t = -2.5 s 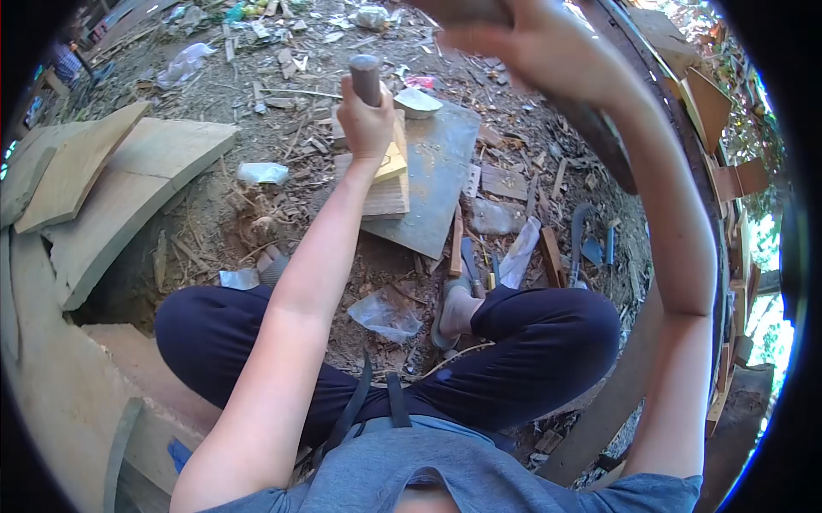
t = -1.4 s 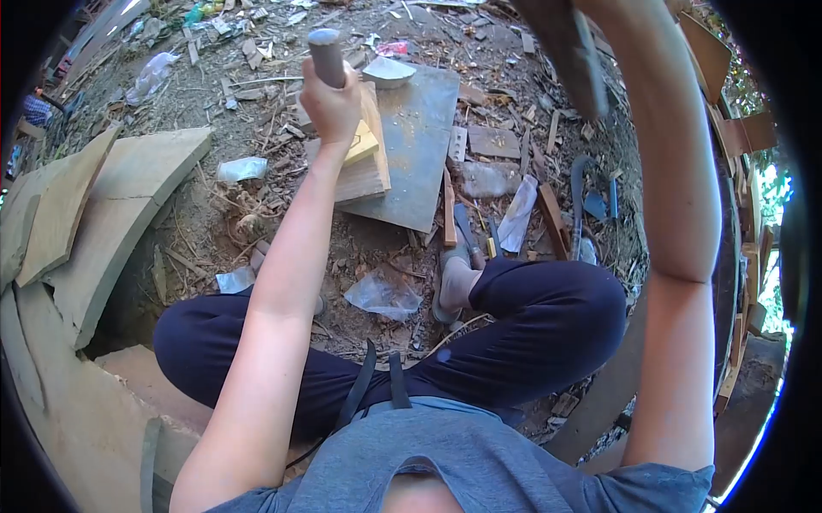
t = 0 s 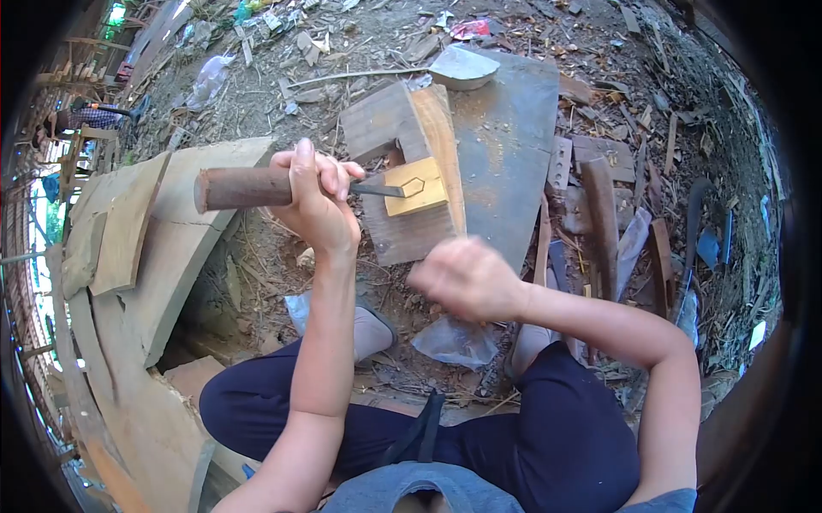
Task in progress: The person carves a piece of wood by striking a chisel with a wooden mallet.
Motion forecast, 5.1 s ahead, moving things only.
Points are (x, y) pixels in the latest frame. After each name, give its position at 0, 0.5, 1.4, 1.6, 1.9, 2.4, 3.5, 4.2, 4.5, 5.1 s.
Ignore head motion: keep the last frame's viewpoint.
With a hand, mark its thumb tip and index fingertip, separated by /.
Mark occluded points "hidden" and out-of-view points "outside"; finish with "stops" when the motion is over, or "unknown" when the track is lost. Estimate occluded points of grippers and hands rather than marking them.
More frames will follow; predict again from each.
wooden-handled chisel: (306, 187) (335, 163) (355, 169) (356, 192) (326, 182) (346, 195) (344, 168) (401, 139) (419, 125) (516, 110)
small yellow carved wood block: (415, 187) (415, 187) (468, 186) (468, 186) (468, 195) (474, 200) (501, 197) (502, 173) (502, 180) (502, 186)
notched grey-brown wooden slab: (405, 167) (414, 154) (437, 187) (436, 186) (431, 182) (471, 164) stops
left hand: (296, 143)/(306, 169) (349, 114)/(351, 140) (315, 130)/(326, 153) (322, 164)/(328, 180) (275, 141)/(288, 167) (367, 175)/(345, 164) (379, 128)/(361, 108) (269, 94)/(334, 77) (312, 77)/(359, 50) outside/(492, 28)
right hand: (439, 293)/(421, 273) (346, 229)/(342, 207) (459, 214)/(468, 155) (460, 213)/(471, 155) (470, 223)/(484, 160) (471, 229)/(495, 169) (493, 251)/(516, 164) (493, 214)/(524, 135) (510, 212)/(518, 133) (517, 214)/(506, 136)

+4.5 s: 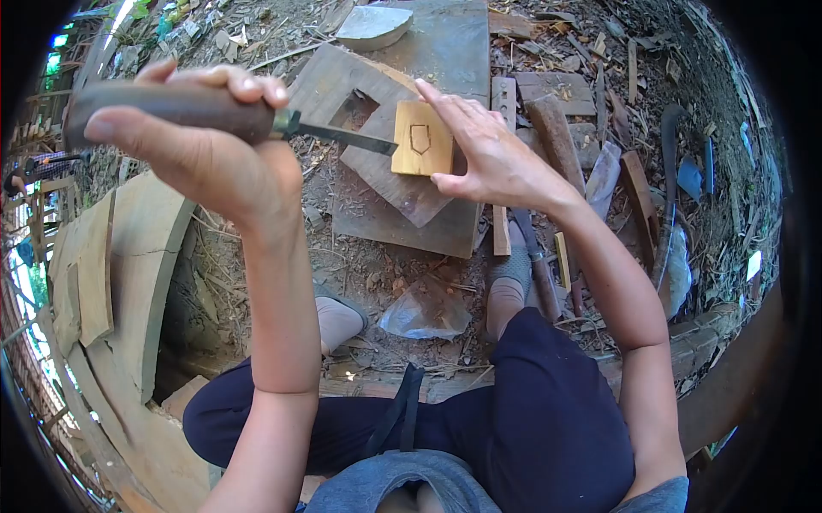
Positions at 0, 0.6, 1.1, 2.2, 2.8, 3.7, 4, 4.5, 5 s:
wooden-handled chisel: (250, 118) (358, 54) (356, 44) (352, 44) (325, 41) (370, 24) (377, 35) (365, 25) (367, 19)
long wooden club mallet: (563, 160) (563, 160) (563, 160) (563, 160) (571, 184) hidden hidden (583, 168) (578, 160)
left hand: (89, 148)/(178, 62) outside outside outside outside outside (418, 3)/outside outside outside

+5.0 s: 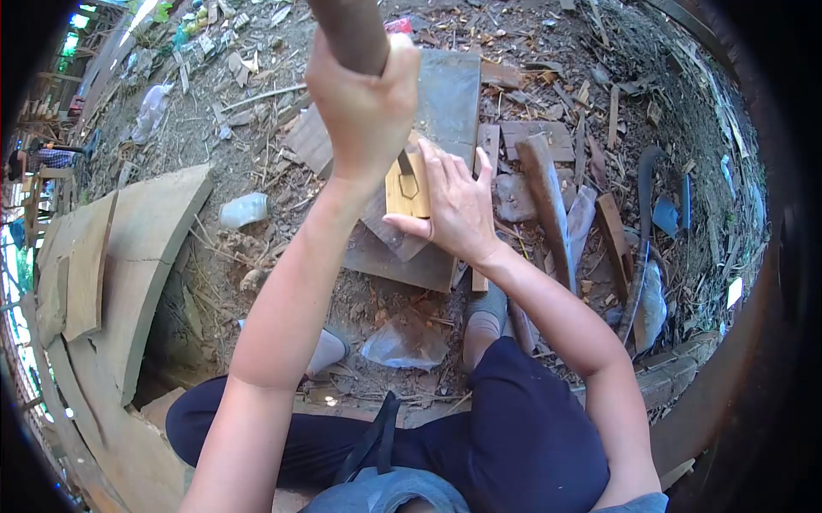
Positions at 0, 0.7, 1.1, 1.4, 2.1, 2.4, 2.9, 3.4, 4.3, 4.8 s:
wooden-handled chisel: (375, 80) (391, 84) (251, 104) (287, 134) (291, 133) (289, 134) (296, 134) (308, 123) (319, 105) (335, 98)
small yellow carved wood block: (408, 186) (409, 187) (410, 185) (408, 183) (409, 187) (403, 185) (391, 176) stops
left hand: (393, 39)/(382, 49) (400, 33)/(399, 39) (206, 37)/(212, 56) (196, 80)/(248, 70) (183, 86)/(245, 72) (176, 92)/(240, 75) (183, 86)/(250, 70) (222, 62)/(273, 57) (293, 25)/(306, 47) outside/(325, 31)
right hand: (387, 219)/(427, 140) (389, 222)/(425, 150) (389, 221)/(428, 144) (403, 221)/(416, 130) (420, 209)/(406, 137) (436, 195)/(405, 140) (421, 192)/(395, 142) (413, 191)/(399, 145) stops

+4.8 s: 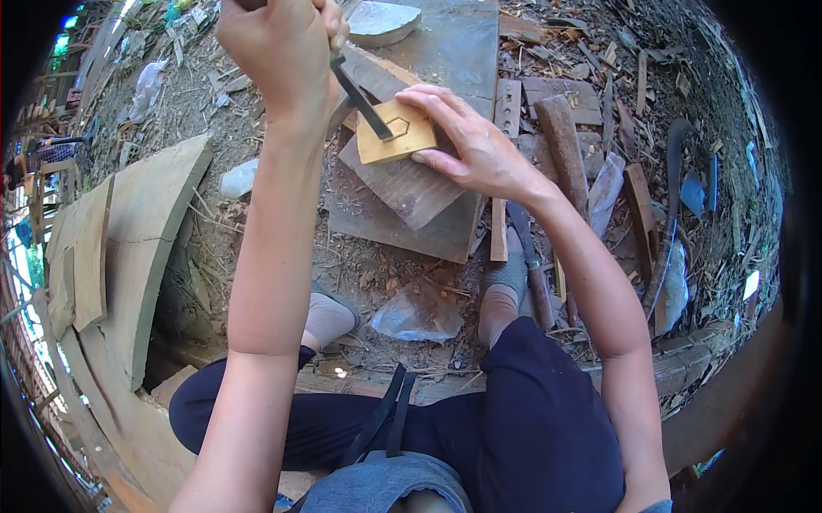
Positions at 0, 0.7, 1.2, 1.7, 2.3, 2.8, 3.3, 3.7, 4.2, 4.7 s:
wooden-handled chisel: (319, 41) (318, 53) (297, 45) (312, 22) (336, 19) (365, 6) (336, 31) (348, 36) (357, 63) (298, 44)
long wooden club mallet: (569, 167) (569, 167) (572, 186) hidden hidden hidden (572, 155) stops
left hand: outside outside outside outside outside outside outside outside (380, 9)/(364, 18) outside
right hand: (423, 153)/(402, 95) (423, 150)/(404, 92) (558, 190)/(588, 164) unknown

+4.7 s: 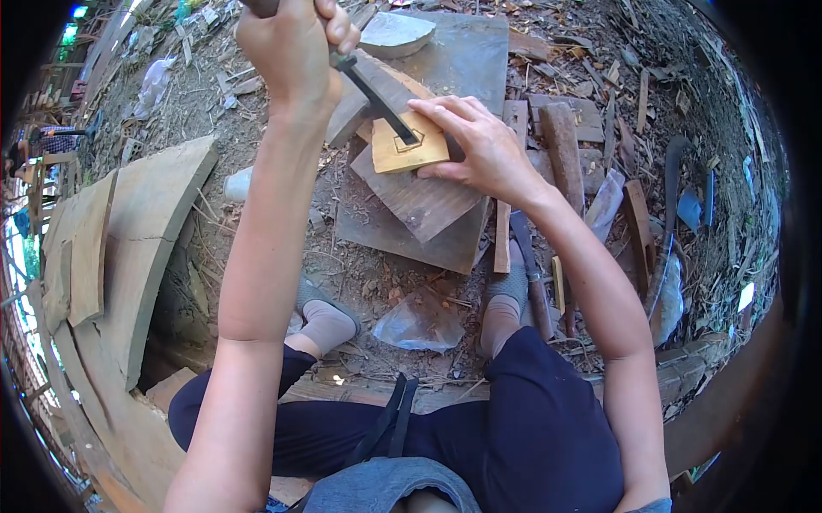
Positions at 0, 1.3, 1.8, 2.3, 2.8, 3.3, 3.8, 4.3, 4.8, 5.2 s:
wooden-handled chisel: (327, 51) (326, 58) (318, 51) (342, 53) (358, 54) (364, 54) (356, 42) (356, 47) (356, 57) (308, 94)
long wooden club mallet: (568, 173) (568, 173) (570, 192) hidden hidden hidden (580, 168) (628, 165) stops
left hand: outside outside outside/(322, 11) (381, 32)/(338, 6) (401, 20)/outside (395, 14)/outside (386, 11)/(367, 6) outside (364, 8)/(355, 12) (294, 59)/(289, 64)
right hand: (425, 170)/(415, 102) (424, 168)/(415, 101) (555, 201)/(579, 183) unknown

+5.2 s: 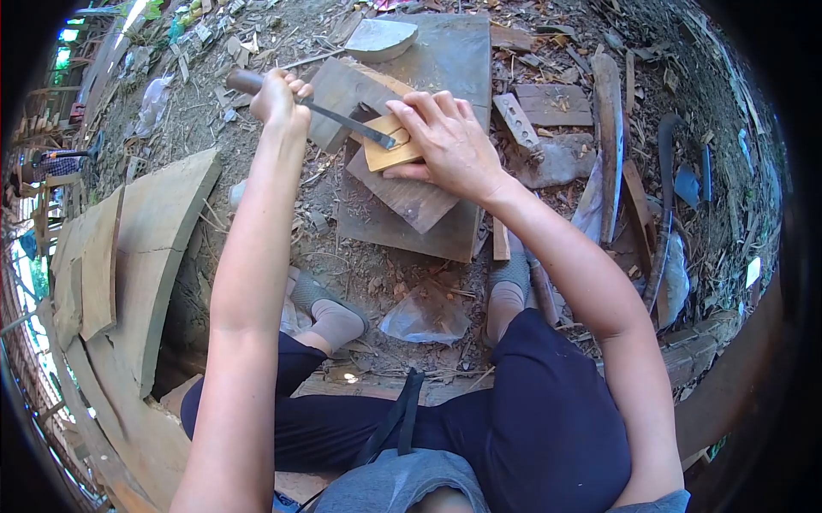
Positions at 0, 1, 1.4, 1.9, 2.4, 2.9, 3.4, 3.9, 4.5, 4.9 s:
wooden-handled chisel: (302, 101) (244, 131) (249, 124) (288, 90) (308, 73) (324, 71) (321, 80) (338, 63) (343, 58) (354, 54)
long wooden club mallet: (611, 145) (611, 145) (611, 145) (611, 145) (611, 145) (611, 145) (604, 176) (754, 199) hidden hidden
left hand: (287, 69)/(282, 75) (224, 81)/(218, 108) (228, 69)/(222, 99) (271, 32)/(265, 55) (309, 12)/(294, 32) (341, 24)/(329, 44) (336, 39)/(329, 56) (366, 31)/(335, 18) (368, 28)/(336, 24) (374, 24)/(342, 16)
right hand: (392, 173)/(395, 103) (393, 141)/(406, 120) (424, 163)/(397, 103) (419, 163)/(399, 102) (417, 165)/(399, 104) (597, 168)/(627, 158) (589, 203)/(601, 192) (656, 157)/(664, 124) unknown

